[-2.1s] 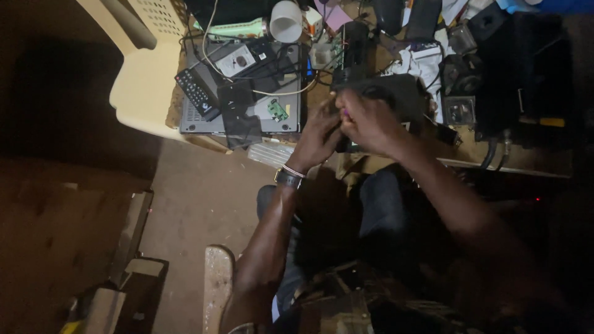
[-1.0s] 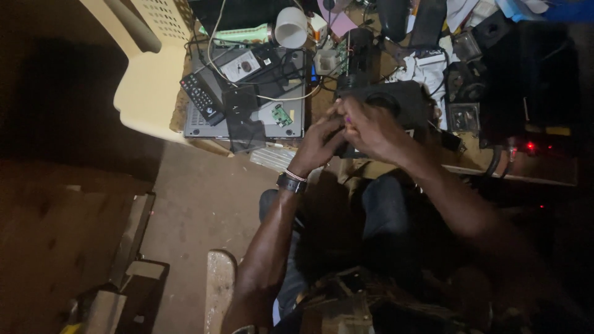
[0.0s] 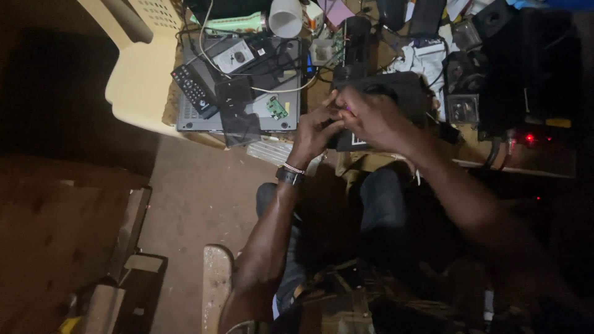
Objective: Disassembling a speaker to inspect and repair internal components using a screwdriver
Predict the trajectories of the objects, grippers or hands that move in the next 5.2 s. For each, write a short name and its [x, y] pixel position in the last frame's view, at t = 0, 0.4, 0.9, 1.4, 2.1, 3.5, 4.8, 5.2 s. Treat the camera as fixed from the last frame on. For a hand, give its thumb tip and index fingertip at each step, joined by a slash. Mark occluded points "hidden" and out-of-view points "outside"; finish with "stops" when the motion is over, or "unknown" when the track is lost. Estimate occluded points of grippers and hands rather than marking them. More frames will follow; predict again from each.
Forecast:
black speaker with solar panel: [381, 110] [380, 109] [380, 113] [381, 112] [382, 113] [386, 111] [398, 97] [373, 115]
purple screwdriver with orange cap: [345, 109] [358, 105] [374, 99] [392, 93] [375, 114] [475, 57] hidden hidden
left hand: [345, 124]/[342, 119] [348, 113]/[353, 119] [347, 123]/[345, 119] [348, 124]/[350, 115] [350, 119]/[350, 115] [351, 108]/[354, 95] [325, 125]/[327, 98] [318, 130]/[315, 101]
right hand: [339, 118]/[343, 109] [338, 114]/[344, 109] [343, 119]/[339, 108] [385, 104]/[389, 85] [371, 107]/[378, 100] [471, 63]/[483, 64] [462, 129]/[473, 70] [430, 120]/[435, 86]

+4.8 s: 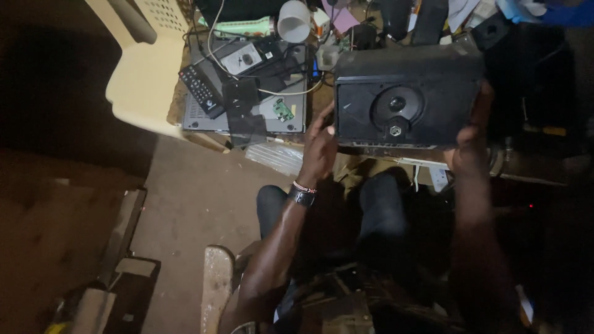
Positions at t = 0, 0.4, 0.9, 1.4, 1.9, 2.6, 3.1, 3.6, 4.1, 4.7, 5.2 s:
black speaker with solar panel: [407, 100] [381, 118] [325, 129] [266, 171] [305, 166] [410, 115] [475, 126] [451, 123] [427, 120] [394, 111] [386, 111]
left hand: [334, 126]/[335, 101] [329, 129]/[324, 103] [281, 144]/[283, 123] [230, 183]/[232, 156] [267, 167]/[264, 140] [303, 100]/[340, 88] [343, 100]/[382, 79] [344, 101]/[379, 88] [351, 119]/[377, 118] [338, 117]/[368, 123] [361, 101]/[360, 101]
right hand: [469, 131]/[478, 76] [436, 123]/[440, 92] [403, 111]/[396, 94] [351, 94]/[349, 93] [347, 86]/[350, 88] [493, 124]/[476, 93] [545, 183]/outside [539, 197]/outside [511, 172]/[537, 82] [388, 166]/[467, 77] [388, 148]/[427, 71]

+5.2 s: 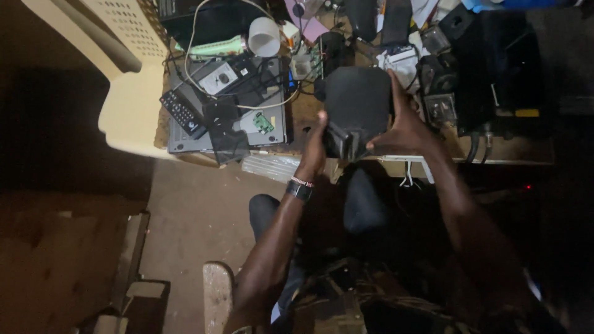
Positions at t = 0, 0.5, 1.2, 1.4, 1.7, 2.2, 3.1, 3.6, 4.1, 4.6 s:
black speaker with solar panel: [356, 111] [363, 111] [363, 112] [364, 111] [363, 112] [363, 113] [383, 103] [368, 115] [359, 118] [358, 120]
left hand: [328, 105]/[333, 104] [345, 107]/[341, 108] [339, 109]/[336, 123] [346, 107]/[344, 120] [342, 109]/[340, 119] [338, 115]/[335, 126] [365, 152]/[353, 115] [359, 173]/[345, 140] [358, 140]/[328, 124] [352, 140]/[327, 126]
right hand: [362, 147]/[391, 67] [374, 97]/[393, 71] [385, 103]/[392, 71] [380, 100]/[390, 67] [382, 102]/[392, 70] [383, 108]/[388, 72] [425, 125]/[410, 100] [392, 134]/[404, 111] [372, 138]/[387, 109] [374, 143]/[378, 111]

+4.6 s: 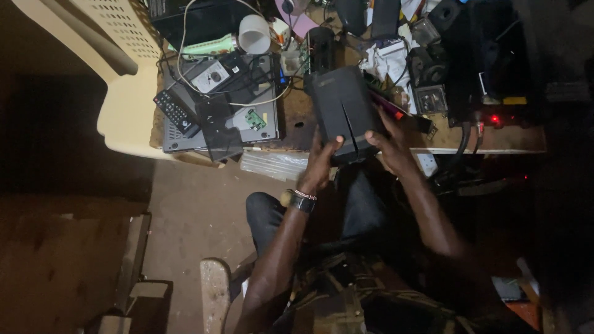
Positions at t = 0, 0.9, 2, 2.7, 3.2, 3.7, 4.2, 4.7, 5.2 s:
black speaker with solar panel: [345, 113] [325, 124] [344, 122] [335, 133] [344, 125] [356, 112] [346, 111] [341, 112] [324, 113]
purple screwdriver with orange cap: [390, 108] [390, 108] [390, 108] [390, 108] [390, 108] [431, 91] [427, 97] [397, 111] [381, 46]
left hand: [340, 133]/[317, 121] [308, 149]/[320, 146] [340, 162]/[326, 142] [326, 155]/[296, 147] [329, 138]/[314, 114] [333, 101]/[322, 90] [346, 149]/[351, 121] [335, 141]/[342, 120] [322, 144]/[333, 122]
right hand: [360, 135]/[364, 103] [313, 166]/[335, 125] [396, 107]/[378, 111] [382, 156]/[367, 157] [396, 117]/[401, 111] [439, 87]/[450, 81] [435, 90]/[449, 78] [395, 112]/[401, 94] [377, 54]/[372, 47]

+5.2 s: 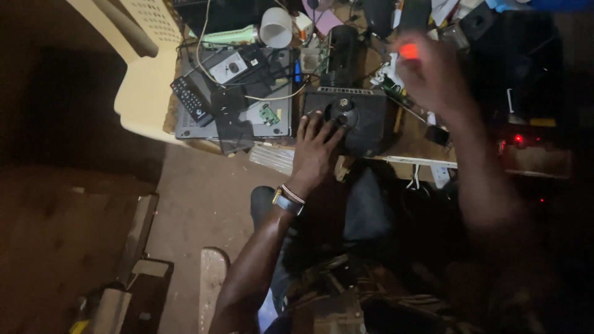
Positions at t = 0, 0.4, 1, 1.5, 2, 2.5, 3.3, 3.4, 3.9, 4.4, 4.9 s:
black speaker with solar panel: [346, 121] [346, 121] [346, 121] [346, 121] [335, 119] stops
purple screwdriver with orange cap: [404, 56] [351, 75] [379, 91] [390, 114] [368, 114] [369, 115] [369, 117] [369, 117] hidden hidden hidden
left hand: [332, 149]/[346, 127] [335, 152]/[340, 129] [325, 141]/[333, 121] [330, 145]/[335, 123] [367, 127]/[375, 109] [372, 130]/[380, 117] [369, 128]/[375, 122] [372, 129]/[377, 118] [374, 129]/[377, 124] [375, 126]/[374, 122] [370, 130]/[371, 130]
right hand: [399, 63]/[394, 55] [344, 87]/[345, 69] [377, 63]/[380, 62] [388, 100]/[394, 97] [369, 115]/[377, 110] [370, 120]/[373, 110] [366, 113]/[375, 108] [369, 119]/[374, 110] [369, 112]/[377, 108] stops

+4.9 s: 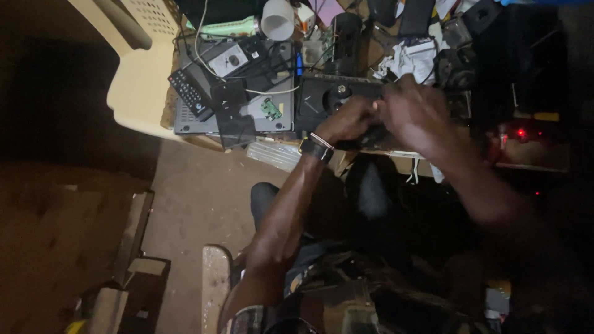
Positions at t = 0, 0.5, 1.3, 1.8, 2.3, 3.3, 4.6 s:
left hand: [378, 123]/[378, 123] [374, 121]/[379, 120] [385, 126]/[384, 117] [381, 123]/[386, 122] [387, 120]/[388, 114] [382, 127]/[388, 116] [388, 123]/[390, 107]
right hand: [377, 105]/[390, 101] [374, 101]/[392, 94] [379, 117]/[386, 106] [380, 119]/[385, 105] [380, 110]/[387, 98] stops

